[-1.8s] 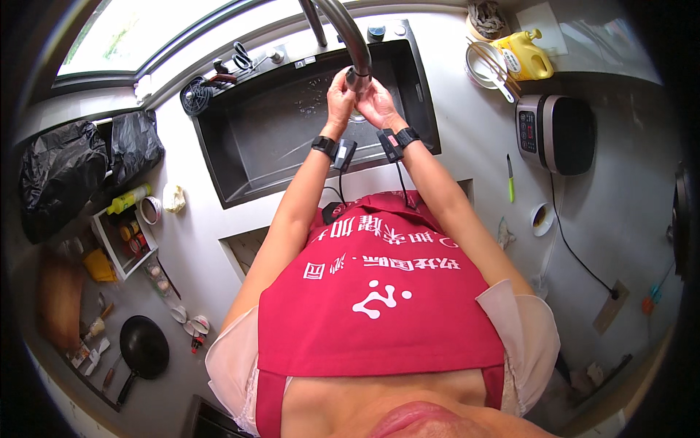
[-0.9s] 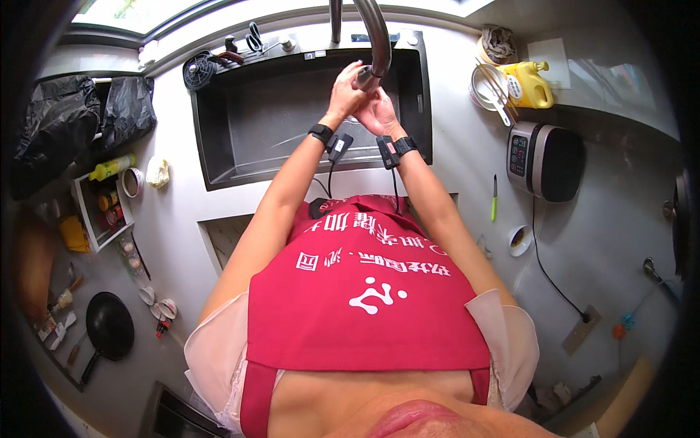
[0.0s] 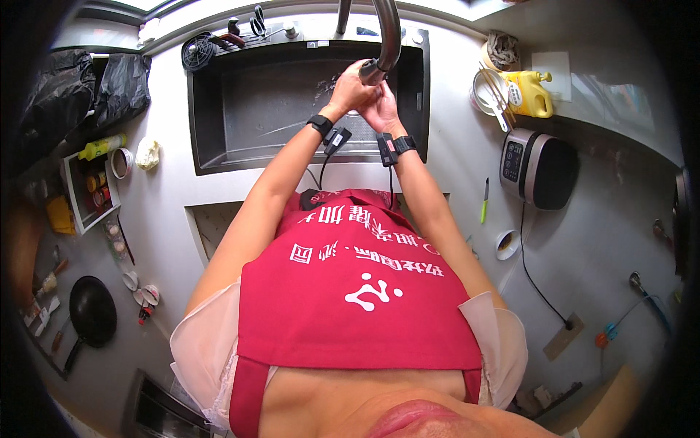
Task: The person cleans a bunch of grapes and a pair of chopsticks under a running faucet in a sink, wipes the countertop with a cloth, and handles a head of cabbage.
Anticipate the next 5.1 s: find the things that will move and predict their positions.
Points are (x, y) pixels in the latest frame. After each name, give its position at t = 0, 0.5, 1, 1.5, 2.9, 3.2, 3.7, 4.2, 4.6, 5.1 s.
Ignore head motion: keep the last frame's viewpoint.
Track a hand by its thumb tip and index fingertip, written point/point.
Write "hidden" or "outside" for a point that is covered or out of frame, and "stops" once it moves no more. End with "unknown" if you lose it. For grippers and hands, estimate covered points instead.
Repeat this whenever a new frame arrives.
bunch of red grapes: hidden (360, 86) hidden hidden hidden (359, 84) (361, 93) (370, 94) (377, 94) (377, 96)
left hand: (373, 83)/(375, 68) (357, 67)/(364, 68) (379, 75)/(380, 68) (379, 75)/(376, 66) (384, 86)/(381, 73) (393, 106)/(403, 91) (352, 81)/(352, 67) (393, 88)/(394, 80) (383, 86)/(386, 72) (381, 90)/(389, 74)
right hand: (383, 74)/(365, 70) (382, 75)/(367, 69) (378, 78)/(365, 77) (383, 75)/(363, 72) (389, 78)/(370, 71) (386, 79)/(368, 72) (378, 88)/(373, 78) (393, 71)/(373, 74) (391, 75)/(377, 72) (401, 78)/(388, 72)

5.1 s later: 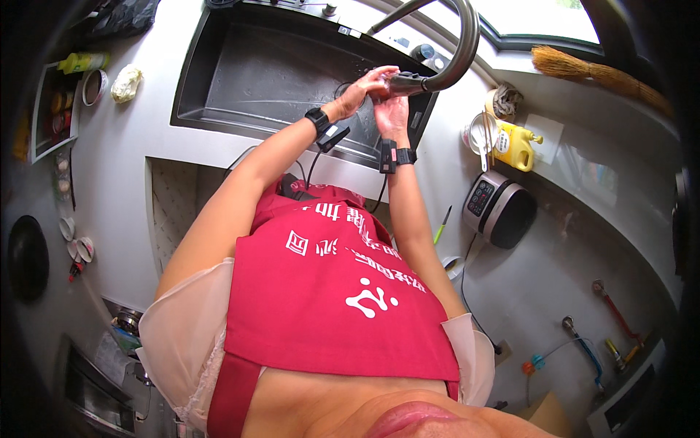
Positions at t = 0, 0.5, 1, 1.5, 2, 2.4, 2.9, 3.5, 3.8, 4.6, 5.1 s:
bunch of red grapes: (378, 92) (375, 95) (375, 89) (376, 83) (377, 77) (385, 74) (382, 81) (344, 68) (343, 72) (454, 73) (493, 116)
pair of wooden chopsticks: (488, 138) (488, 138) (488, 138) (488, 138) (488, 138) (488, 138) (488, 138) (488, 138) (488, 138) (483, 99) (469, 146)
white plastic rice paddle: (481, 146) (481, 146) (481, 146) (481, 146) (481, 146) (481, 146) (481, 146) (481, 146) (481, 146) (482, 96) (462, 146)
left hand: (388, 87)/(399, 75) (384, 86)/(387, 71) (392, 87)/(396, 73) (400, 104)/(409, 91) (368, 54)/(376, 48) (335, 26)/(332, 21) (370, 70)/(369, 64) (343, 78)/(341, 72) (338, 84)/(337, 77) (458, 91)/(464, 87) (340, 72)/(340, 69)
right hand: (407, 82)/(396, 73) (398, 79)/(396, 65) (406, 79)/(393, 67) (412, 81)/(385, 67) (399, 73)/(384, 69) (391, 67)/(382, 63) (385, 70)/(369, 69) (435, 100)/(446, 93) (473, 120)/(492, 111) (478, 128)/(477, 129) (446, 165)/(449, 167)

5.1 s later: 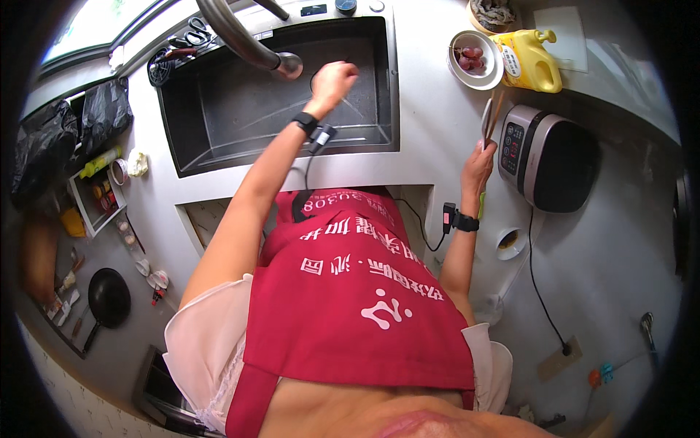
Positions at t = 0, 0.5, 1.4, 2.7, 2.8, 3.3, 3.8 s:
single red grape: hidden hidden (337, 73) hidden hidden (401, 79) hidden
pair of wooden chopsticks: (493, 118) (482, 127) (494, 137) stops
white plastic rice paddle: (486, 120) (474, 130) (492, 134) (492, 134) (492, 134) (492, 134) hidden
small white bowl: (471, 57) (471, 57) (471, 57) (471, 57) (471, 57) (471, 57) (506, 72)
left hand: (344, 79)/(344, 75) (316, 84)/(315, 86) (336, 78)/(339, 72) (305, 32)/(309, 33) (306, 30)/(312, 32) (333, 65)/(339, 61) (361, 83)/(367, 81)
right hand: (477, 143)/(482, 143) (470, 155)/(480, 150) (423, 110)/(425, 94) (355, 79)/(360, 73) (357, 82)/(362, 78) (395, 82)/(399, 75) (503, 65)/(510, 63)

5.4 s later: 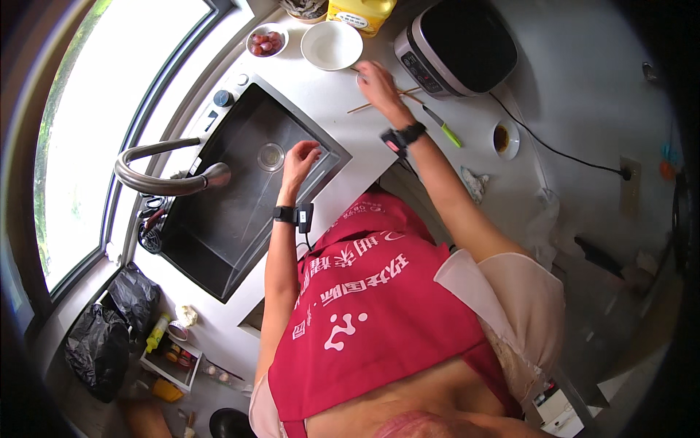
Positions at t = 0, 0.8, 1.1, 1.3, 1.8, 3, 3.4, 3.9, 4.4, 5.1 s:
pair of wooden chopsticks: (383, 96) (364, 83) (320, 59) (324, 56) (327, 48) (311, 50) (311, 50) (311, 50) (311, 50) hidden
white plastic rice paddle: (364, 79) (368, 80) (336, 58) (337, 59) (350, 57) (319, 62) (319, 62) (319, 62) (319, 62) hidden
white and green cloth: (474, 184) (474, 184) (474, 184) (474, 184) (474, 184) (438, 148) (370, 112) (282, 143) (290, 228) (325, 410)
left hand: (316, 150)/(317, 145) (315, 160)/(317, 155) (312, 162)/(313, 157) (307, 167)/(309, 161) (307, 176)/(308, 170) (264, 190)/(266, 182) (276, 201)/(277, 194) (279, 219)/(279, 212) (302, 204)/(280, 192) (273, 285)/(273, 278)
right hand: (358, 77)/(359, 66) (378, 98)/(383, 89) (348, 63)/(346, 55) (348, 61)/(344, 53) (349, 54)/(350, 45) (409, 151)/(427, 140) (360, 118)/(359, 101) (291, 140)/(284, 137) (302, 133)/(299, 127) (276, 286)/(273, 286)

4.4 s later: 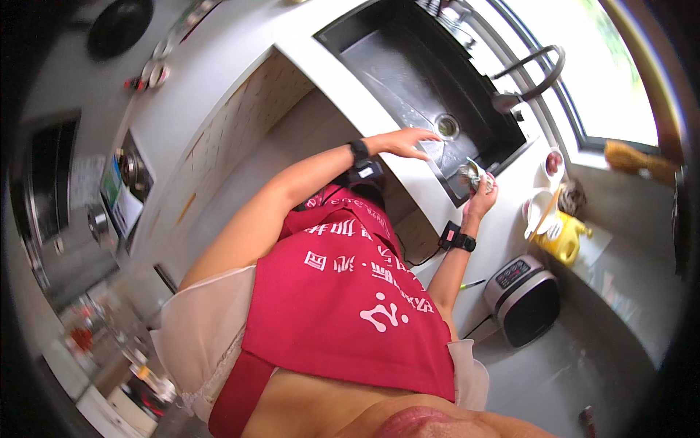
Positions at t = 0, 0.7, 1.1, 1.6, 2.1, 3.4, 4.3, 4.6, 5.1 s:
white and green cloth: (475, 176) (256, 144) (218, 135) (283, 99) (334, 101) (351, 109) (345, 112) stops
left hand: (428, 160)/(442, 140) (345, 103)/(347, 103) (288, 115)/(286, 103) (206, 141)/(202, 133) (157, 148)/(167, 141) (183, 174)/(175, 161) (181, 172)/(172, 160) (180, 173)/(170, 161) (162, 165)/(154, 158)
right hand: (484, 176)/(488, 173) (346, 108)/(341, 103) (317, 80)/(311, 82) (366, 66)/(361, 69) (397, 74)/(393, 74) (407, 85)/(405, 84) stops

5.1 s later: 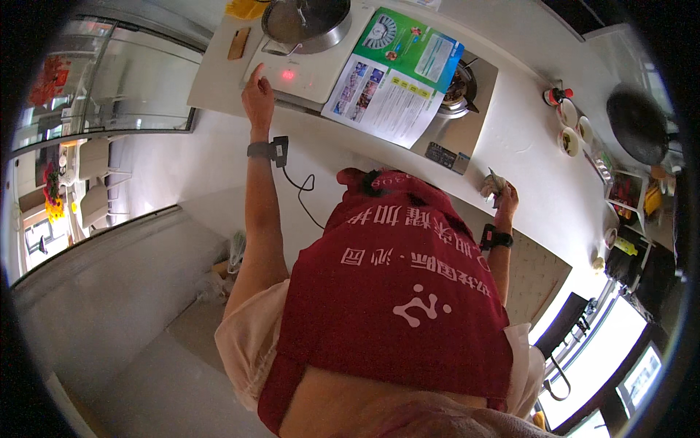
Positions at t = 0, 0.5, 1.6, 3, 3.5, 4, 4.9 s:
white and green cloth: (493, 187) (494, 185) (494, 189) (493, 191) (493, 173) (355, 110) (369, 44)
left hand: (263, 76)/(261, 62) (308, 1)/(299, 7) (292, 2)/(285, 7) (284, 106)/(283, 84) (343, 115)/(347, 99) (328, 99)/(331, 83) (350, 55)/(359, 38)
right hand: (505, 183)/(503, 180) (507, 182)/(504, 177) (508, 187)/(506, 184) (508, 188)/(506, 184) (498, 168)/(494, 160) (409, 142)/(402, 110) (472, 162)/(468, 154)

